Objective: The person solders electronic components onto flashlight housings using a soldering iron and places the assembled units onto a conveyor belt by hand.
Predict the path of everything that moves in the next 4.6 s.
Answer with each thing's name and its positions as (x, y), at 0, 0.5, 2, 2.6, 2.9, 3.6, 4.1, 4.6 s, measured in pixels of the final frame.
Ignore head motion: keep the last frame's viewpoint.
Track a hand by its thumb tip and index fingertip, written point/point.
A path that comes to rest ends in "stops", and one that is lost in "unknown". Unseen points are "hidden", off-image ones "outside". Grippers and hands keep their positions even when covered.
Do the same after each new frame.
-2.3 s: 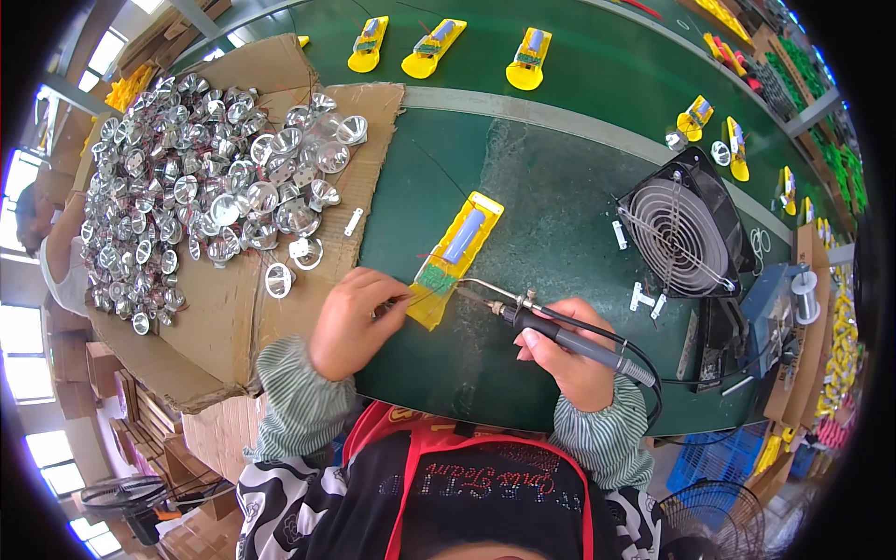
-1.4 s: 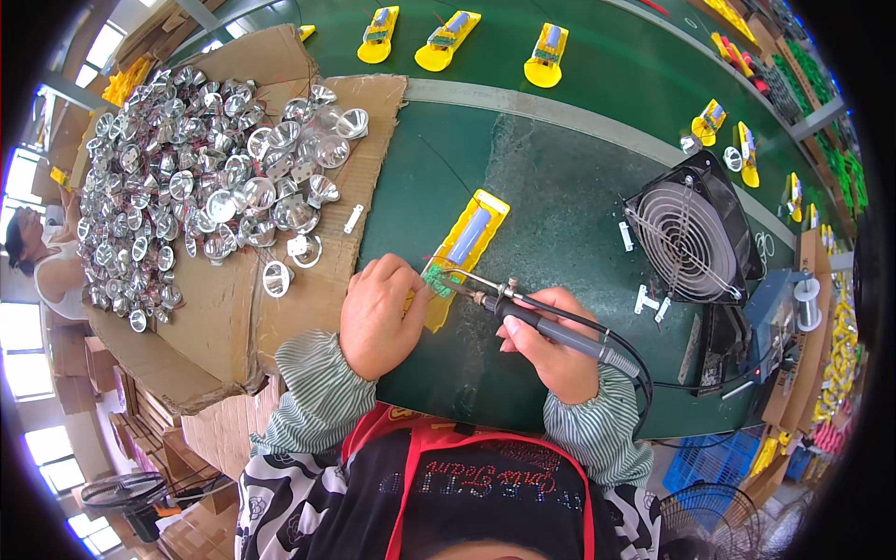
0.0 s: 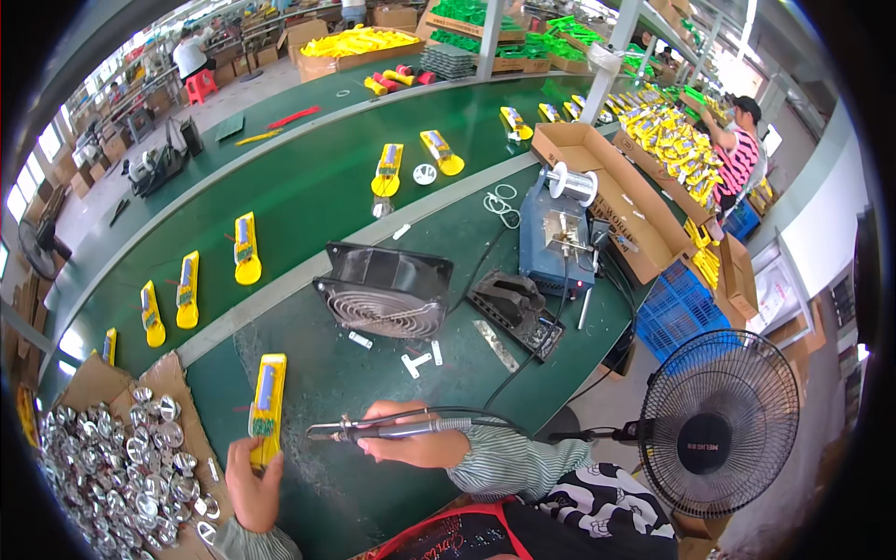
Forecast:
soldering iron: (399, 428) (405, 416) (393, 441) (370, 451) (357, 455) (356, 454) (362, 453) (364, 452)
yellow flashlight housing: (266, 406) (331, 206) stops
yellow flashlight housing: (246, 248) (246, 248) (246, 248) (298, 438) (297, 437) (291, 443) (284, 446) (279, 452)
silver reflector with wires: hidden hidden (167, 443) hidden hidden hidden hidden (271, 517)
left hand: (276, 461)/(256, 445) (292, 240)/(282, 216) (172, 443)/(168, 442) (274, 494)/(268, 493) (280, 492)/(274, 491) (282, 491)/(275, 491) (281, 493)/(273, 489) (269, 496)/(263, 495)
right hand: (363, 445)/(365, 438) (376, 425)/(378, 420) (376, 453)/(374, 439) (352, 468)/(348, 453) (338, 472)/(333, 458) (335, 473)/(332, 462) (346, 469)/(340, 456) (344, 469)/(339, 455)

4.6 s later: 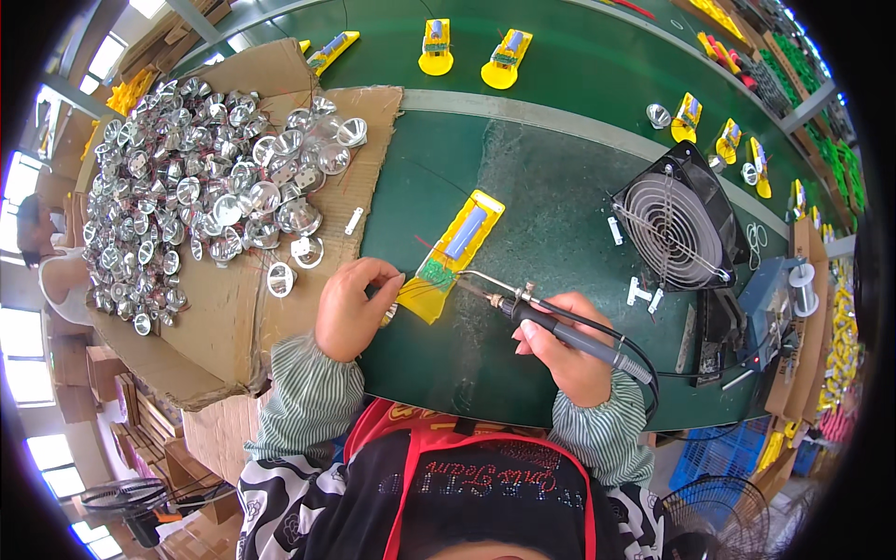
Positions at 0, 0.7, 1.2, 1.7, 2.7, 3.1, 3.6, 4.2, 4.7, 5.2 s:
soldering iron: (563, 332) (542, 319) (549, 321) (592, 329) (614, 323) (610, 327) (600, 337) (593, 340) (569, 336) (544, 319)
yellow flashlight housing: (452, 255) (457, 252) (458, 251) (469, 245) (687, 117) stops
yellow flashlight housing: (505, 59) (505, 59) (505, 59) (505, 59) (544, 57) (475, 215) (453, 259) stops
silver reflector with wires: (388, 311) hidden hidden hidden (668, 135) stops
left hand: (398, 286)/(391, 280) (414, 289)/(407, 285) (414, 290)/(407, 286) (440, 319)/(427, 287) (530, 91)/(546, 67) (452, 269)/(478, 228) (277, 233)/(275, 229) (275, 225)/(275, 210) (403, 280)/(398, 277) (416, 290)/(410, 286)
right hand: (527, 330)/(533, 312) (506, 316)/(512, 302) (513, 318)/(518, 303) (561, 322)/(569, 309) (592, 318)/(599, 309) (590, 323)/(598, 311) (574, 330)/(581, 316) (566, 334)/(573, 320) (538, 332)/(546, 313) (509, 318)/(513, 303)

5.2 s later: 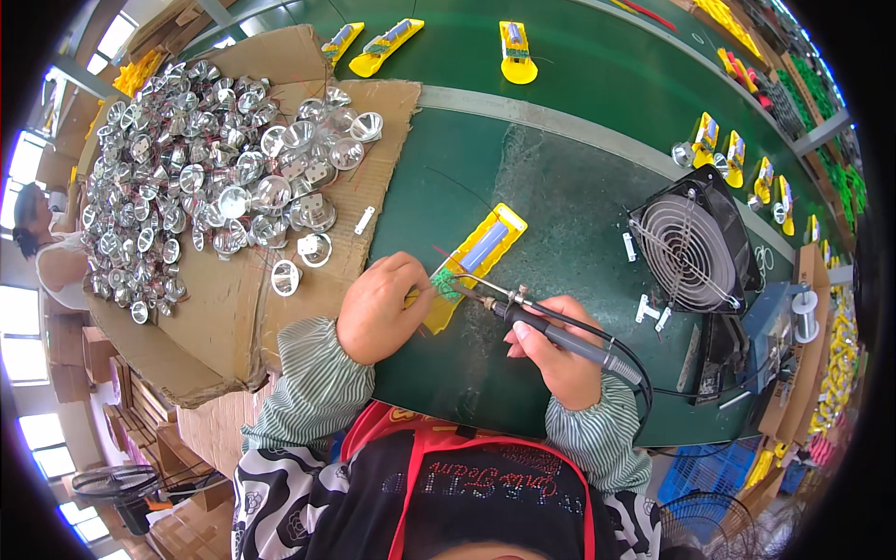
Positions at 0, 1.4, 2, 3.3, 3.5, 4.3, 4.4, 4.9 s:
soldering iron: (554, 333) (578, 344) (571, 338) (555, 340) (555, 341) (582, 340) (588, 342) (611, 344)
yellow flashlight housing: (469, 265) (466, 267) (472, 266) (476, 262) (477, 263) (482, 266) (484, 269) (551, 208)
left hand: (425, 295)/(419, 291) (391, 310)/(402, 293) (425, 298)/(426, 289) (430, 300)/(426, 295) (432, 300)/(426, 298) (428, 299)/(422, 298) (425, 304)/(420, 300) (494, 266)/(490, 231)
right hand: (520, 330)/(525, 315) (544, 338)/(550, 325) (538, 334)/(544, 319) (520, 335)/(525, 322) (519, 335)/(524, 323) (550, 336)/(557, 322) (557, 337)/(564, 323) (589, 338)/(594, 328)

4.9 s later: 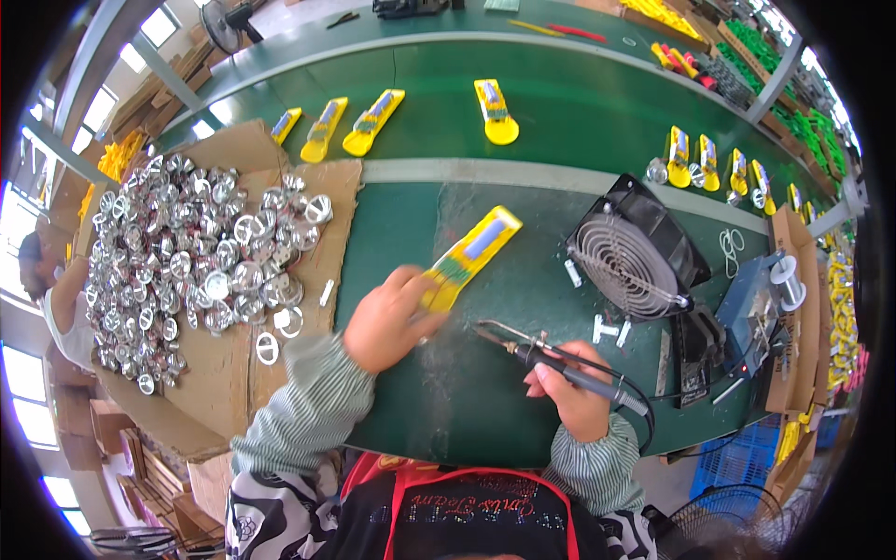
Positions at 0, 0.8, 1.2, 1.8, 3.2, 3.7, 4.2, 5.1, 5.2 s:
soldering iron: (566, 371) (574, 358) (578, 364) (563, 386) (503, 373) (506, 375) (513, 373) (526, 377) (527, 378)
yellow flashlight housing: (466, 260) (631, 156) stops
yellow flashlight housing: (494, 111) (487, 124) (411, 314) (405, 324) hidden (413, 318) stops
left hand: (445, 318)/(436, 287) (502, 174)/(506, 161) (407, 391)/(425, 368) (247, 255)/(246, 247) unknown
right hand: (541, 369)/(546, 358) (556, 358)/(562, 348) (554, 362)/(561, 350) (530, 381)/(537, 365) (472, 377)/(476, 363) stops

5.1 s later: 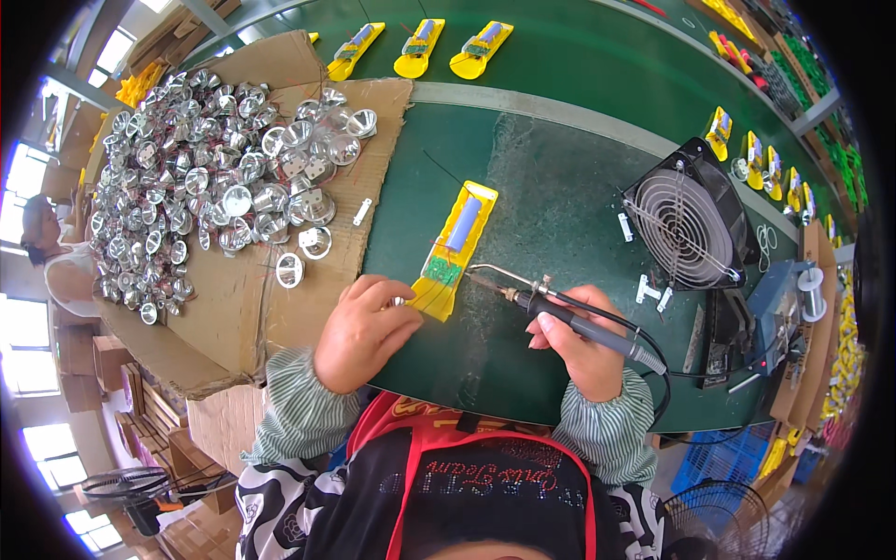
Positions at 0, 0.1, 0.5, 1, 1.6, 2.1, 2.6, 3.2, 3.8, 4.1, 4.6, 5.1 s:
soldering iron: (574, 324) (575, 325) (556, 317) (544, 310) (563, 315) (621, 323) (629, 322) (633, 321) (623, 333) (619, 337) (593, 349) (562, 323)
yellow flashlight housing: (454, 249) (454, 249) (457, 248) (455, 243) (452, 243) (518, 191) (678, 104) stops
yellow flashlight housing: (480, 49) (480, 49) (480, 49) (480, 49) (480, 49) (480, 49) (480, 49) (499, 170) (468, 256) stops
silver reflector with wires: (398, 301) hidden hidden hidden hidden hidden (658, 125) stops
silver reflector with wires: (290, 269) (290, 269) (290, 269) (290, 269) (290, 269) (290, 269) (290, 269) (290, 269) (290, 269) (287, 271) (379, 316) hidden
left hand: (410, 333)/(416, 313) (412, 318)/(412, 303) (418, 285)/(410, 281) (420, 289)/(412, 285) (420, 290)/(412, 285) (489, 265)/(477, 227) (541, 70)/(550, 39) (473, 218)/(502, 167) (263, 278)/(260, 272) (267, 267)/(270, 253) (389, 276)/(387, 266) (427, 281)/(420, 279)

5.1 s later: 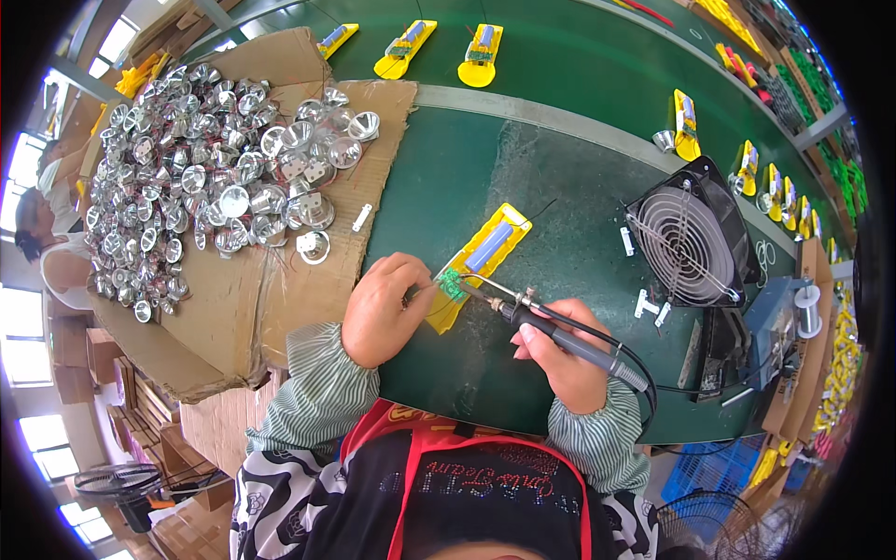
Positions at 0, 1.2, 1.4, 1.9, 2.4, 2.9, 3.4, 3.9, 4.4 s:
soldering iron: (563, 337) (570, 345) (570, 345) (559, 341) (583, 351) (605, 346) (622, 336) (618, 337) (619, 347)
yellow flashlight housing: (475, 265) (476, 263) (477, 263) (477, 263) (476, 265) (509, 222) (676, 118) stops
yellow flashlight housing: (480, 55) (480, 55) (480, 55) (480, 55) (480, 55) (480, 55) (528, 48) (514, 99) (466, 261)
left hand: (428, 290)/(420, 288) (430, 291)/(422, 290) (432, 299)/(426, 294) (435, 301)/(429, 295) (435, 299)/(430, 293) (479, 284)/(475, 243) (555, 88)/(557, 48) (499, 136)/(517, 104) (383, 287)/(378, 255)
right hand: (525, 333)/(532, 319) (535, 343)/(541, 328) (533, 341)/(538, 327) (524, 339)/(530, 325) (547, 345)/(552, 331) (573, 336)/(581, 326) (592, 320)/(597, 313) (587, 322)/(591, 314) (592, 335)/(599, 324)

